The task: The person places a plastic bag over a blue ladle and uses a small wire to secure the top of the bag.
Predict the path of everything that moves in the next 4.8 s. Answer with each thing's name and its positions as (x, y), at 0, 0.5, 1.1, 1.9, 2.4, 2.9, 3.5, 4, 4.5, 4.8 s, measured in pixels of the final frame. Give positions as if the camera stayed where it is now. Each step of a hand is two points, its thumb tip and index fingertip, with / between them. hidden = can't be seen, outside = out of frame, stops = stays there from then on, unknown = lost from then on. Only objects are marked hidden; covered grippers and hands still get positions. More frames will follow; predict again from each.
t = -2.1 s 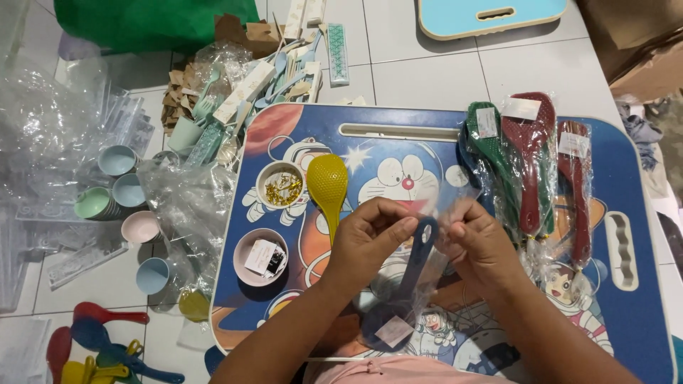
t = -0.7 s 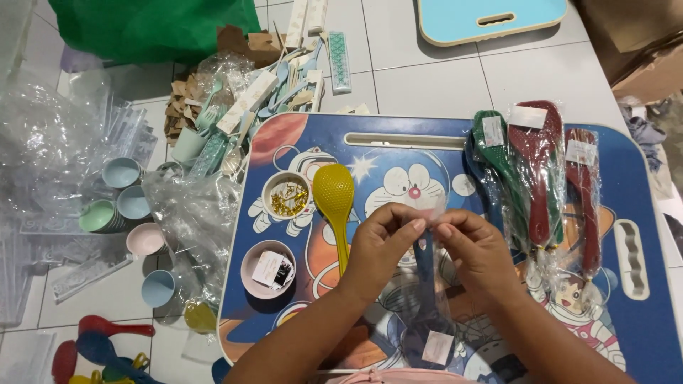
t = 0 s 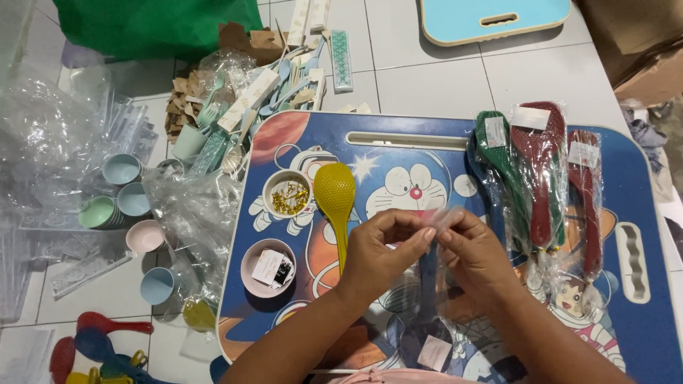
blue ladle in clear plastic bag: (427, 304) (427, 302) (422, 303) (373, 291) (366, 312) (373, 322) (374, 323) (374, 330) (368, 319) (370, 324)
left hand: (431, 237)/(424, 229) (419, 230)/(422, 225) (421, 223)/(420, 221) (402, 203)/(397, 203) (431, 254)/(430, 252) (433, 269)/(434, 265) (428, 263)/(431, 259) (435, 284)/(428, 274) (420, 258)/(421, 258) (427, 272)/(425, 252)
right hand: (436, 226)/(442, 230) (437, 225)/(441, 227) (428, 230)/(437, 226) (440, 238)/(436, 228) (446, 258)/(435, 256) (446, 263)/(441, 260) (445, 267)/(435, 265) (446, 279)/(444, 267) (434, 263)/(419, 241) (437, 264)/(431, 257)

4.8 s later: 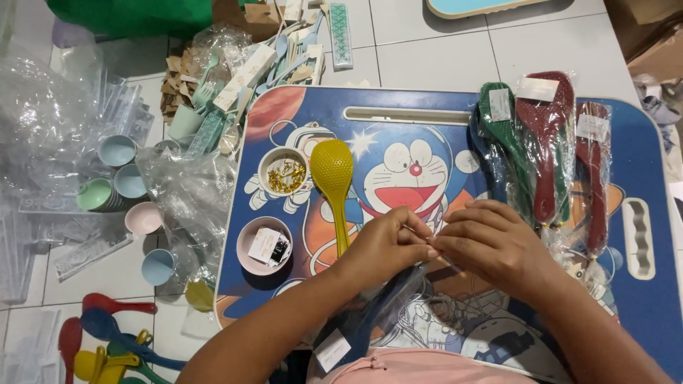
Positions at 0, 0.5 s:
left hand: (431, 256)/(430, 235) (438, 275)/(432, 209)
right hand: (442, 247)/(436, 240) (444, 261)/(440, 253)

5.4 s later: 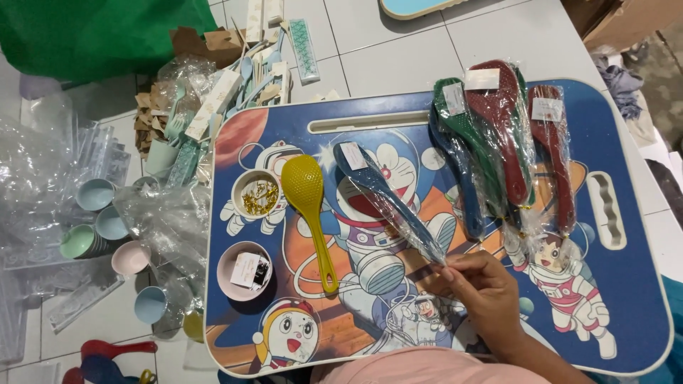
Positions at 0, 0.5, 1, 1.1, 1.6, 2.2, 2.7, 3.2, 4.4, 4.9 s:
blue ladle in clear plastic bag: (386, 201) (387, 201) (398, 212) (381, 209) (429, 280) (337, 303) (336, 315) (265, 316) (352, 299) (348, 298)
right hand: (448, 277)/(453, 268) (451, 277)/(455, 269) (491, 268)/(499, 256) (500, 269)/(503, 252) (495, 275)/(489, 270) (401, 223)/(380, 213) (395, 231)/(393, 230) (295, 214)/(290, 210) (405, 221)/(402, 215) (399, 228)/(395, 220)

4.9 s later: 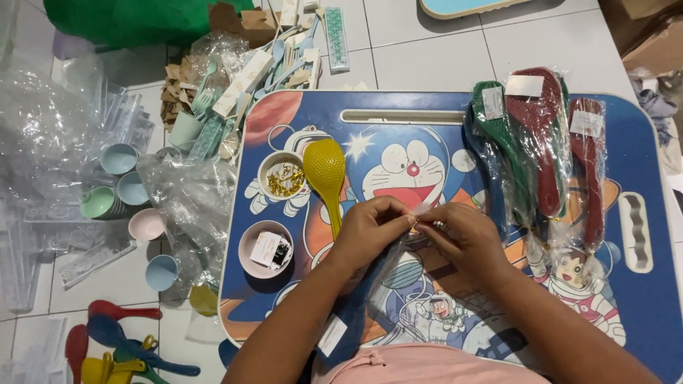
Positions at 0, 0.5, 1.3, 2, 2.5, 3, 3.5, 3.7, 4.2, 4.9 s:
blue ladle in clear plastic bag: (365, 288) (366, 287) (370, 291) (375, 289) (366, 304) (366, 297) stops

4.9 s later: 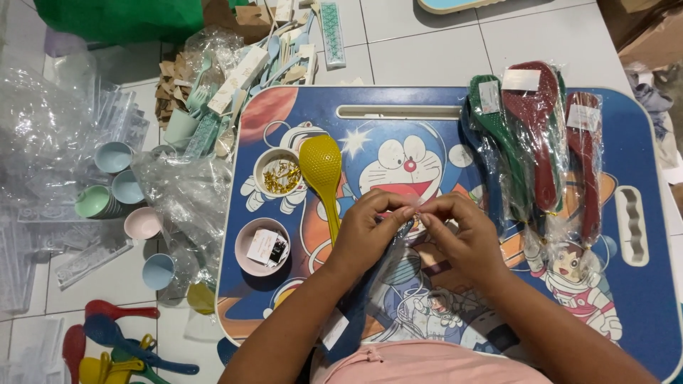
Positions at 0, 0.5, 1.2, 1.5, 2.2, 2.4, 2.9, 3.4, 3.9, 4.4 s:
blue ladle in clear plastic bag: (363, 290) (363, 292) (372, 290) (376, 290) (372, 292) (371, 293) (448, 172) (432, 139) (430, 144) (436, 153)
pile of wrapped red, green and blue ladles: (535, 143) (535, 143) (535, 143) (535, 143) (535, 143) (535, 143) (535, 143) (528, 147) (506, 155) (510, 157)
left hand: (414, 212)/(415, 207) (414, 211)/(416, 206) (413, 212)/(417, 209) (418, 218)/(423, 213) (419, 218)/(424, 213) (426, 224)/(431, 217) (484, 165)/(512, 160) (449, 230)/(461, 218) (447, 251)/(460, 230) (188, 260)/(177, 248)
right hand: (423, 219)/(421, 213) (419, 221)/(416, 218) (425, 211)/(416, 213) (426, 214)/(417, 217) (429, 221)/(424, 222) (433, 228)/(426, 224) (653, 211)/(656, 177) (554, 205)/(559, 171) (603, 194)/(615, 168) (644, 189)/(657, 172)

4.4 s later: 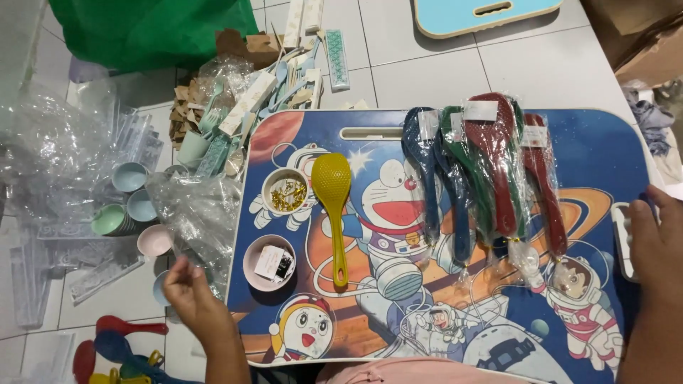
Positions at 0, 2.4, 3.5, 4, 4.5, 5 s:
left hand: (198, 273)/(189, 262) (229, 234)/(216, 202) unknown

